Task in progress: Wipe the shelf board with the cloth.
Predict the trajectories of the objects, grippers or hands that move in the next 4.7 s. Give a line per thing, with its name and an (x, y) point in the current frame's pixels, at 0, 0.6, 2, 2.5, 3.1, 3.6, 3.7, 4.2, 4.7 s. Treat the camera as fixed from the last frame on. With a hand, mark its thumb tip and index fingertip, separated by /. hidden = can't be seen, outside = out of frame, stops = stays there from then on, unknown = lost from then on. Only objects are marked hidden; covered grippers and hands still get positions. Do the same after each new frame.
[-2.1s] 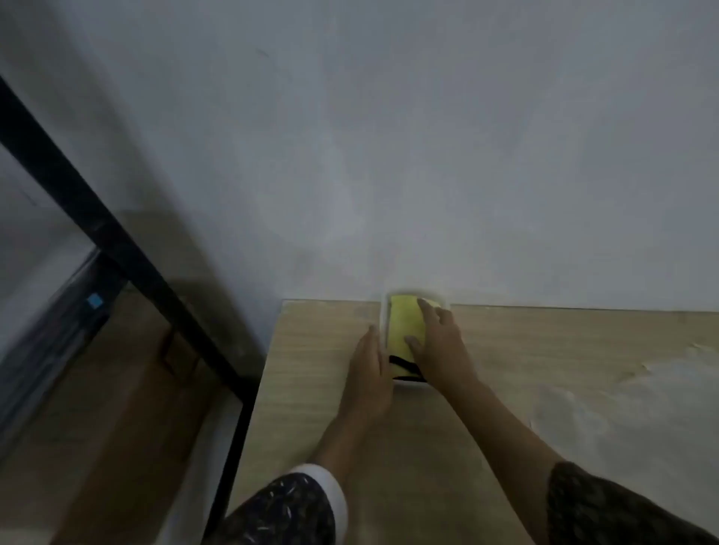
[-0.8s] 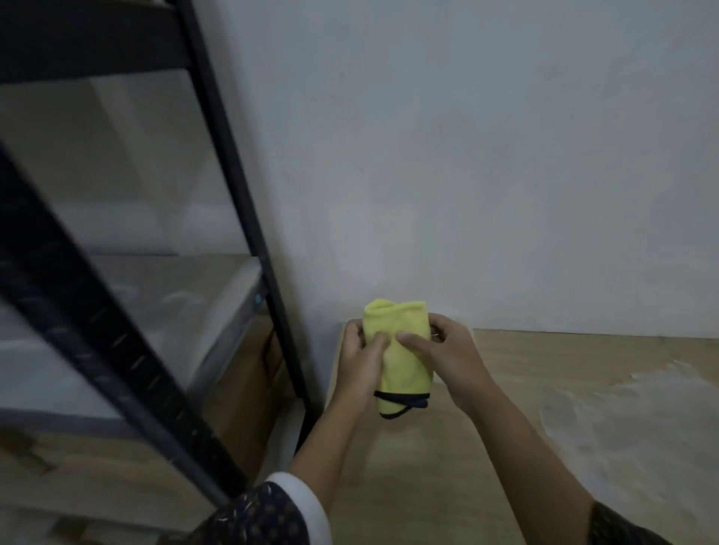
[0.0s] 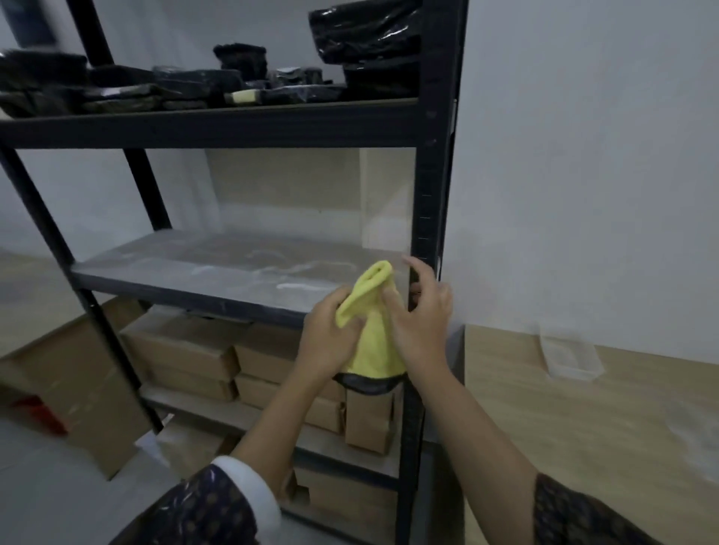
yellow cloth with dark trim: (370, 331) (357, 257) (357, 317) (360, 318) (400, 295) (380, 292) (371, 295) (402, 280) (405, 296)
left hand: (362, 311)/(365, 294) (298, 258)/(307, 258) (307, 288)/(307, 284) stops
right hand: (381, 287)/(392, 261) (364, 246)/(359, 212) (359, 312)/(350, 297) (364, 310)/(354, 295) (411, 281)/(413, 269) (383, 281)/(375, 274) (369, 284)/(357, 280) (400, 261)/(399, 261) (407, 278)/(413, 253)

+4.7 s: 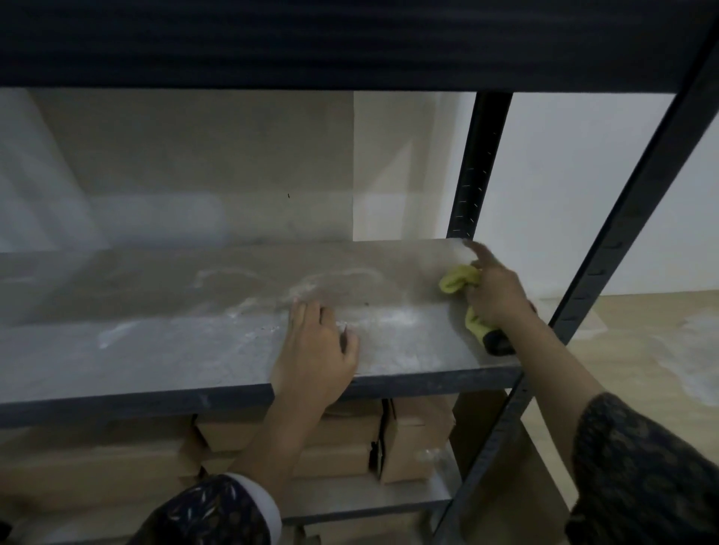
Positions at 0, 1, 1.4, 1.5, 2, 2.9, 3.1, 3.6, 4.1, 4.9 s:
yellow cloth with dark trim: (474, 309) (394, 321) (416, 329) (380, 334) (393, 342) (389, 343) (401, 351) (350, 337) (287, 334) (298, 298)
left hand: (344, 328)/(331, 324) (336, 328)/(331, 319) (326, 324)/(328, 318) (311, 316)/(324, 303) (274, 316)/(302, 290) (342, 295)/(349, 292) (373, 310)/(362, 314) (414, 323)/(361, 302) (311, 330)/(311, 313) (313, 281)/(310, 267)
right hand: (475, 285)/(468, 249) (395, 302)/(382, 282) (404, 328)/(412, 307) (368, 326)/(375, 311) (381, 336)/(385, 321) (377, 320)/(380, 282) (443, 292)/(446, 261) (451, 302)/(456, 278) (456, 299)/(462, 289) (461, 293)/(462, 290)

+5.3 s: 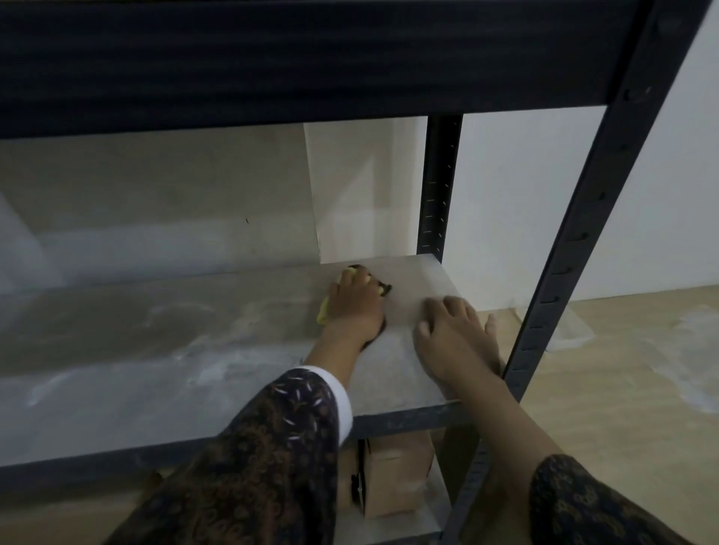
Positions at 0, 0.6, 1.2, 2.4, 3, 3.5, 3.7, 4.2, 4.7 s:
yellow cloth with dark trim: (354, 303) (383, 292) (267, 290) (336, 356) (349, 365) (231, 388) (355, 355) (241, 361) (394, 321)
left hand: (372, 293)/(370, 280) (398, 278)/(397, 263) (277, 277)/(270, 265) (361, 350)/(359, 324) (385, 364)/(377, 329) (256, 360)/(257, 343) (391, 360)/(385, 324) (262, 335)/(258, 321) (435, 330)/(432, 309)
right hand: (422, 319)/(424, 305) (422, 318)/(424, 307) (419, 318)/(424, 303) (431, 334)/(434, 310) (426, 334)/(426, 325) (426, 334)/(428, 326) (429, 333)/(429, 324) (429, 330)/(432, 314) (451, 316)/(458, 292)

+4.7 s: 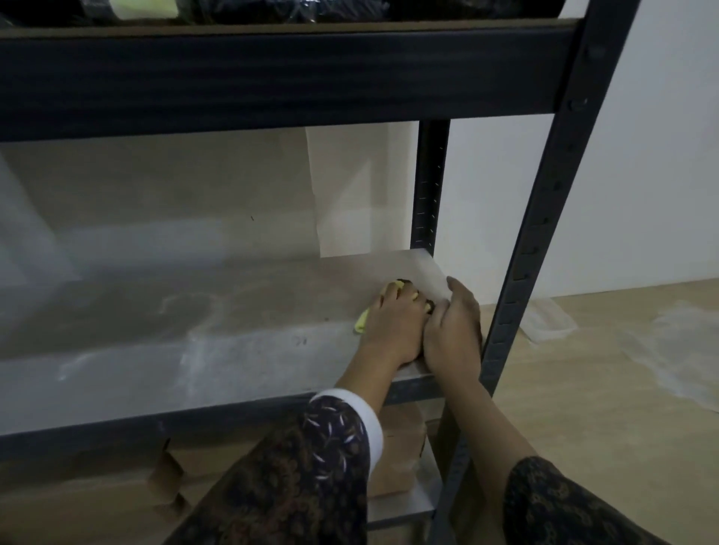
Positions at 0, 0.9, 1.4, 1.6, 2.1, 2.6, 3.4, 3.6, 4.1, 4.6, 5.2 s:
yellow cloth with dark trim: (389, 308) (410, 287) (259, 292) (249, 313) (314, 339) (408, 295) (352, 377) (399, 338) (306, 363) (252, 369) (95, 407)
left hand: (425, 315)/(423, 297) (432, 285)/(432, 275) (275, 284)/(271, 277) (256, 286)/(245, 285) (269, 321)/(276, 302) (283, 333)/(282, 330) (285, 338)/(278, 335) (266, 332)/(262, 330) (63, 408)/(79, 408) (22, 429)/(45, 389) (26, 431)/(23, 390)
right hand: (439, 300)/(446, 279) (438, 322)/(447, 299) (434, 325)/(446, 297) (427, 316)/(432, 279) (311, 315)/(338, 288) (406, 299)/(424, 277) (368, 384)/(356, 343) (407, 356)/(409, 317) (284, 365)/(295, 343) (242, 351)/(261, 329) (90, 383)/(96, 360)

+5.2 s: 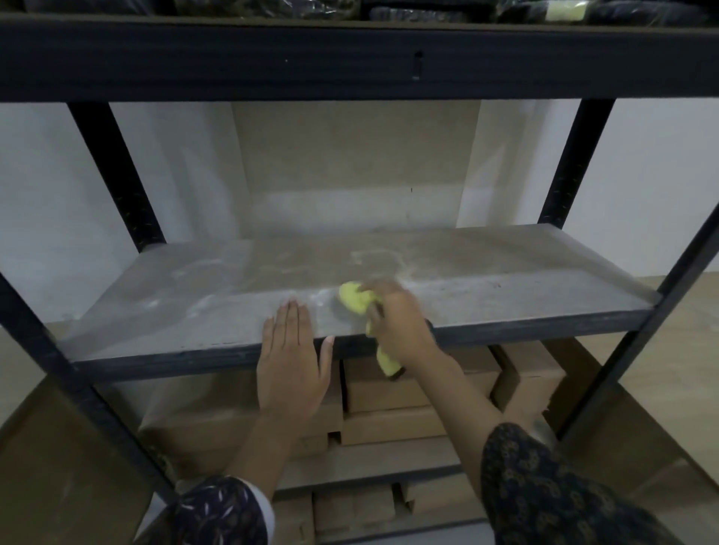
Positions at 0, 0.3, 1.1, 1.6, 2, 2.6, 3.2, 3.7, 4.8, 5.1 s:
yellow cloth with dark trim: (373, 320) (473, 306) (411, 291) (434, 291) (363, 298) (387, 301) (428, 263) (378, 256) (365, 243) (330, 248)
left hand: (330, 335)/(299, 310) (327, 331)/(297, 310) (326, 331)/(296, 312) (327, 331)/(296, 311) (316, 296)/(295, 277) (423, 289)/(394, 269) (428, 248)/(428, 237) (394, 256)/(387, 238) (373, 242)/(369, 231) (340, 240)/(333, 234)
right hand: (374, 300)/(365, 286) (454, 290)/(468, 280) (402, 274)/(414, 262) (424, 274)/(438, 264) (371, 272)/(370, 268) (472, 269)/(472, 251) (491, 269)/(494, 261) (491, 269)/(496, 259) (476, 264)/(478, 254) (476, 264)/(479, 253)

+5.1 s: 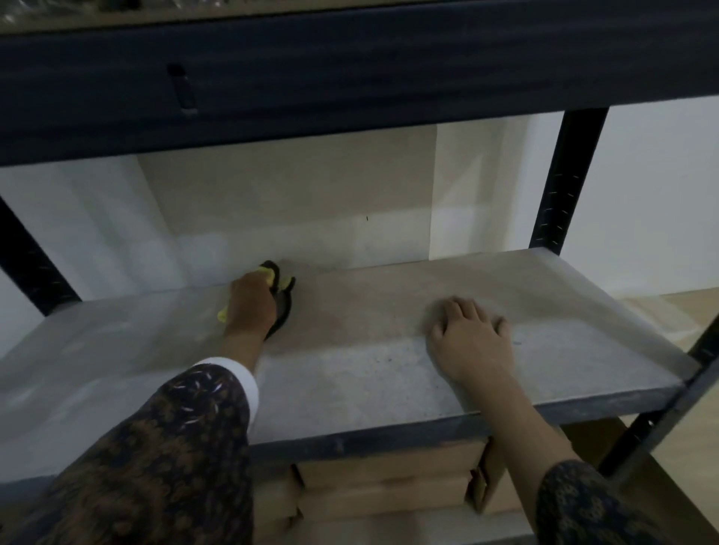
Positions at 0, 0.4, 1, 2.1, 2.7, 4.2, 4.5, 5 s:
yellow cloth with dark trim: (263, 299) (336, 315) (410, 327) (263, 301) (361, 355) (186, 375) (216, 377) (173, 353)
left hand: (273, 290)/(269, 280) (348, 317)/(346, 294) (406, 319)/(418, 307) (265, 298)/(266, 284) (366, 373)/(368, 353) (185, 383)/(194, 372) (225, 377)/(236, 347) (167, 353)/(186, 323)
right hand: (436, 319)/(445, 300) (434, 321)/(443, 303) (482, 333)/(495, 308) (481, 330)/(490, 312) (426, 359)/(442, 323) (302, 356)/(324, 328) (308, 355)/(335, 341) (319, 345)/(336, 322)

